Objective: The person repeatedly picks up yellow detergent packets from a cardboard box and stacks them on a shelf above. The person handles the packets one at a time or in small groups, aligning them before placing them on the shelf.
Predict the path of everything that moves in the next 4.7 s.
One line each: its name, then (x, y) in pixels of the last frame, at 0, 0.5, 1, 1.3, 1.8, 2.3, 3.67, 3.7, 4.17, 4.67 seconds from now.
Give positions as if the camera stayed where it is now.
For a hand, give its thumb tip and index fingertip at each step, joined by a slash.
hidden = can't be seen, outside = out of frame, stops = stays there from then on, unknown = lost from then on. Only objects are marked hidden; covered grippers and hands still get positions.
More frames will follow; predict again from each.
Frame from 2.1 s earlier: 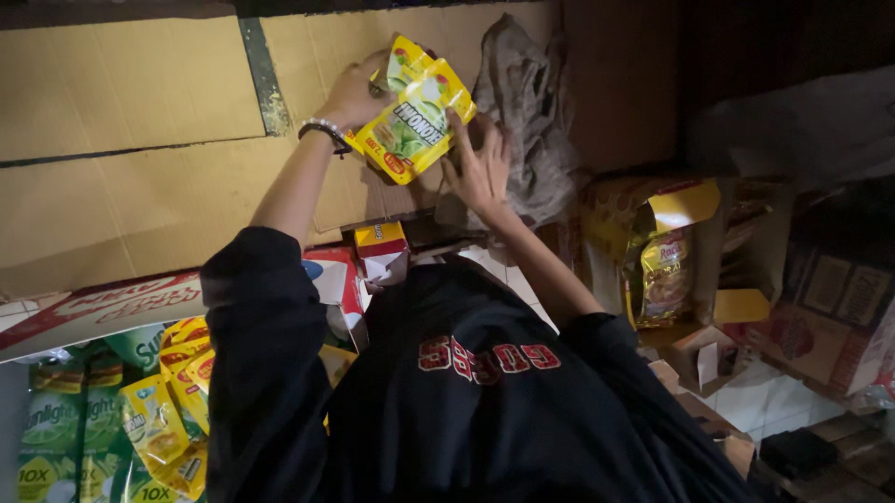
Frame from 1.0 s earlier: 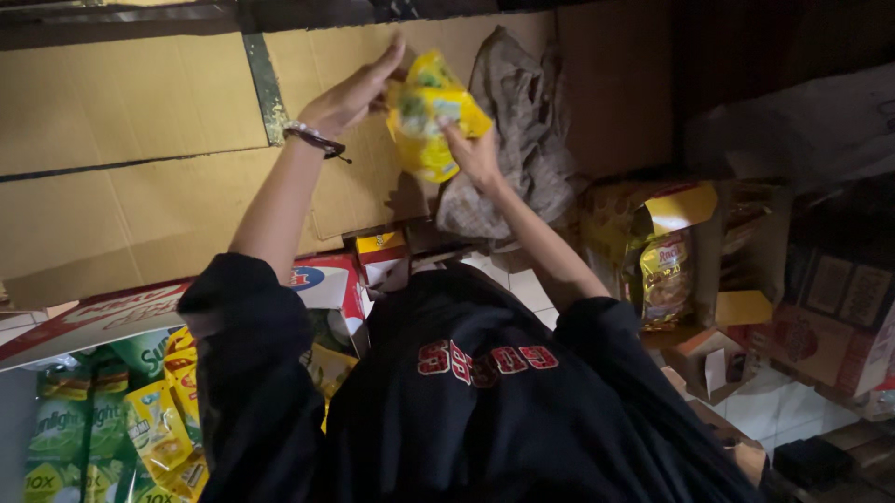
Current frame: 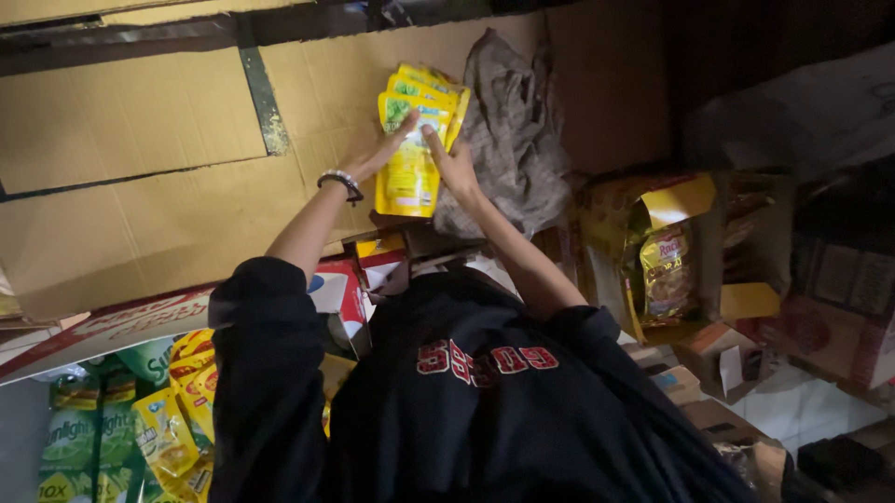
bunch of yellow Ekonomi detergent packets: (417, 142) (430, 132) (465, 125) (468, 123) (426, 107) (451, 126) (456, 111) (456, 108) (496, 5) outside
left hand: (411, 123)/(412, 115) (419, 107)/(438, 115) (440, 106)/(463, 109) (450, 102)/(436, 105) (387, 84)/(440, 89) (419, 97)/(460, 108) (471, 182)/(474, 143) (470, 181)/(473, 142) (479, 71)/(468, 2) outside
right hand: (428, 131)/(423, 134) (471, 139)/(431, 137) (458, 151)/(447, 140) (468, 146)/(459, 132) (457, 143)/(460, 122) (471, 139)/(447, 138) (466, 138)/(468, 115) (465, 142)/(469, 114) (468, 49)/outside outside

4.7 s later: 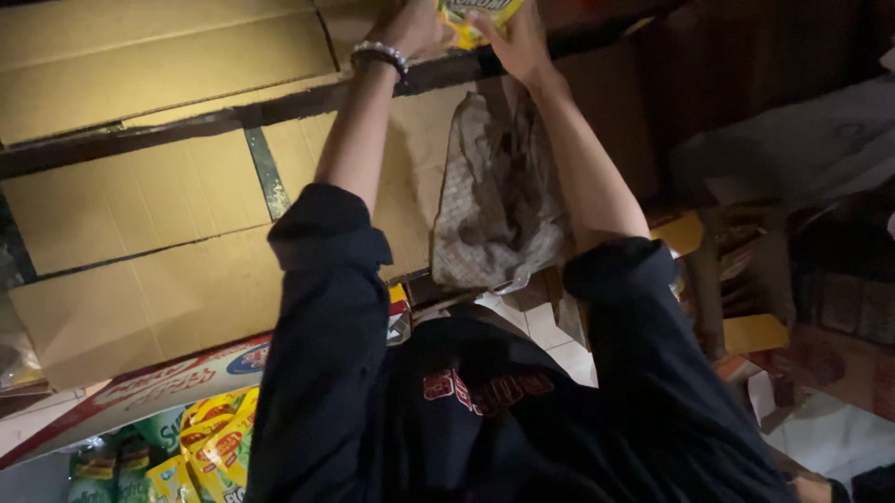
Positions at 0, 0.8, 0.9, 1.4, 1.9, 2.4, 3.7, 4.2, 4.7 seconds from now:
bunch of yellow Ekonomi detergent packets: (478, 20) (476, 3) (481, 2) outside outside outside (476, 13) stops
left hand: (456, 41)/(439, 12) (459, 38)/(459, 8) (465, 43)/outside (464, 8)/outside (464, 61)/outside (456, 54)/outside (388, 85)/(369, 36) (371, 104)/(363, 51) (369, 107)/(358, 49)
right hand: (472, 14)/outside (464, 30)/outside (459, 36)/outside (453, 30)/outside (466, 28)/outside (470, 38)/outside (459, 70)/(535, 23) (437, 113)/(493, 72) (380, 230)/(403, 173)

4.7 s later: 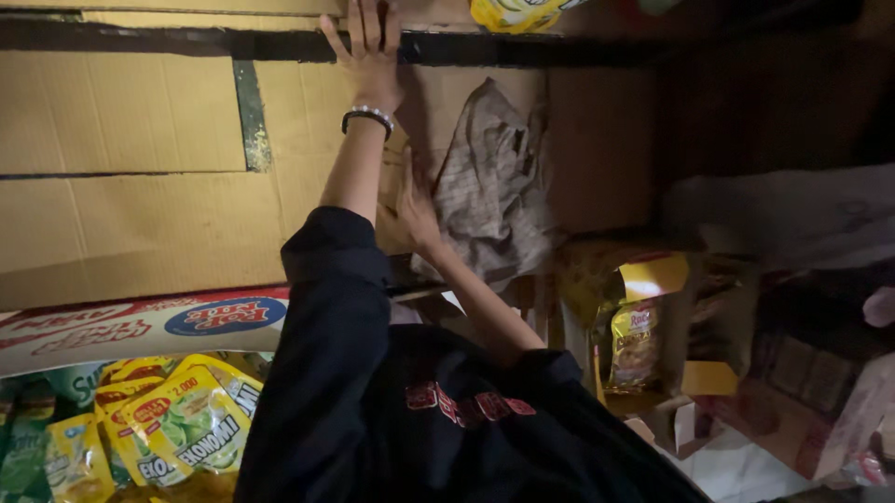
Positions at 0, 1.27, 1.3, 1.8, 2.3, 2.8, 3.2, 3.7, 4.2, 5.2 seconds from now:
bunch of yellow Ekonomi detergent packets: (520, 13) (520, 13) (520, 13) (520, 13) (520, 13) outside outside outside outside outside
left hand: (386, 72)/(390, 8) (437, 58)/(404, 28) unknown
right hand: (376, 203)/(413, 150) (376, 208)/(392, 166) (377, 208)/(391, 166) (383, 200)/(394, 172) (375, 215)/(384, 186) (369, 185)/(377, 157) (386, 185)/(392, 154) (400, 174)/(406, 151) (506, 5)/outside (497, 4)/outside

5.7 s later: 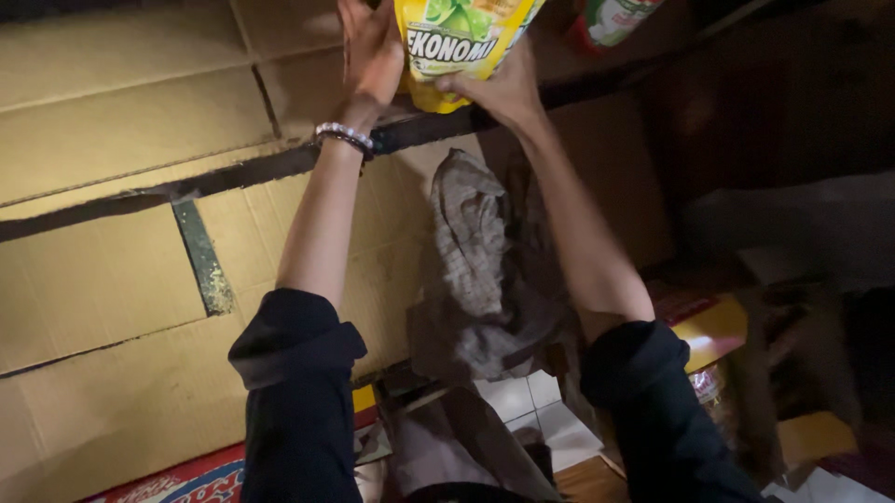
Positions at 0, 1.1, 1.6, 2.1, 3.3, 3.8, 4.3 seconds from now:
bunch of yellow Ekonomi detergent packets: (456, 47) (443, 53) (445, 60) (443, 64) (278, 71) (399, 51) (445, 57)
left hand: (401, 13)/outside (448, 60)/(398, 7) unknown
right hand: (443, 86)/(458, 46) (489, 30)/(501, 15) (522, 28)/(517, 36) (520, 35)/(517, 36) (512, 37)/(507, 30) (499, 41)/(519, 14) (458, 82)/(492, 39)

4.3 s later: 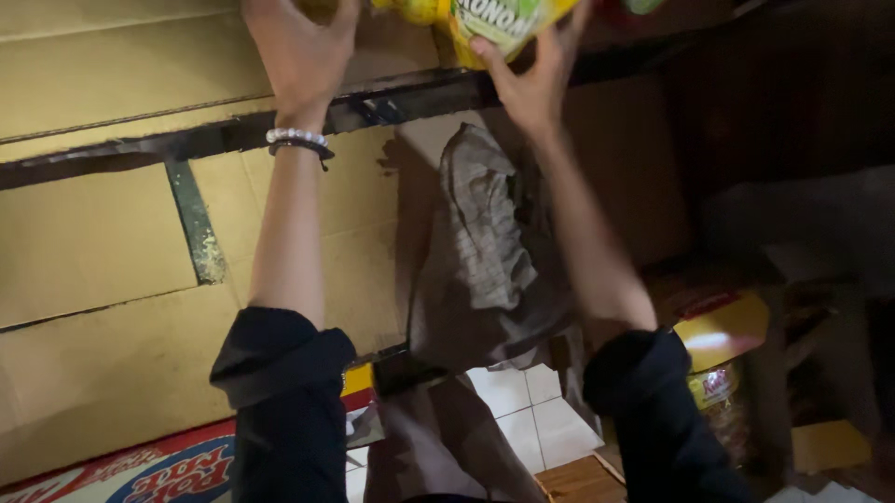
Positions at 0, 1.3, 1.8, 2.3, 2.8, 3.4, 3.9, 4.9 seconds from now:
bunch of yellow Ekonomi detergent packets: (468, 24) (393, 63) (400, 67) (475, 84) (402, 94) (417, 197) (408, 275) (421, 358)
left hand: outside (361, 20)/(341, 9) (370, 32)/(333, 13) (360, 45)/(368, 34) (401, 100)/(410, 102) (385, 194)/(392, 160) (325, 358)/(345, 293) (373, 393)/(365, 356)
right hand: (481, 52)/(520, 7) (606, 2)/outside (620, 7)/(649, 19) (553, 30)/(567, 45) (381, 194)/(390, 142) (406, 194)/(462, 148) (464, 231)/(463, 210) (484, 371)/(472, 278)

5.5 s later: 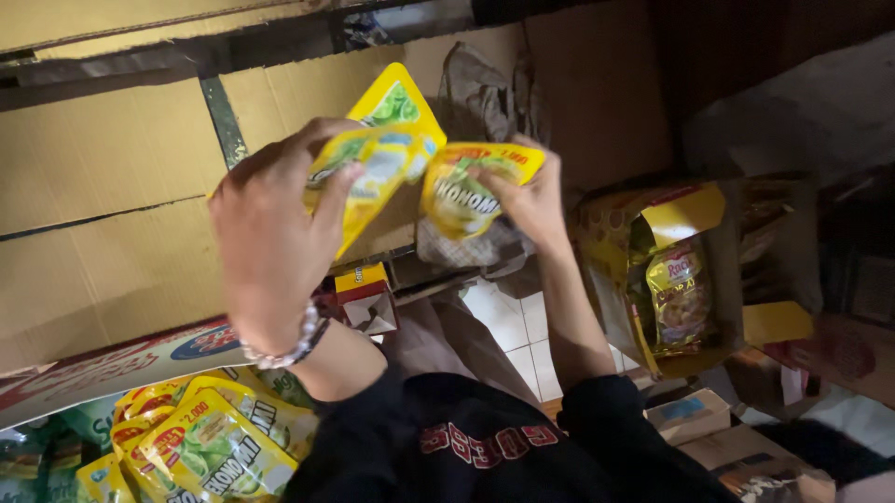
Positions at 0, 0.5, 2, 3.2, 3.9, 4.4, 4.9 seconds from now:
bunch of yellow Ekonomi detergent packets: (413, 170) (418, 156) (428, 178) (428, 191) (423, 180) (421, 177) (403, 149)
left hand: (354, 178)/(345, 150) (448, 179)/(431, 189) (425, 165)/(401, 160) (406, 180)/(407, 177) (371, 166)/(371, 153) (377, 170)/(374, 165) (362, 163)/(377, 154)
right hand: (476, 173)/(489, 174) (458, 171)/(467, 147) (437, 195)/(440, 170) (438, 201)/(441, 183) (424, 212)/(439, 182) (435, 193)/(440, 172) (434, 156)/(425, 131)

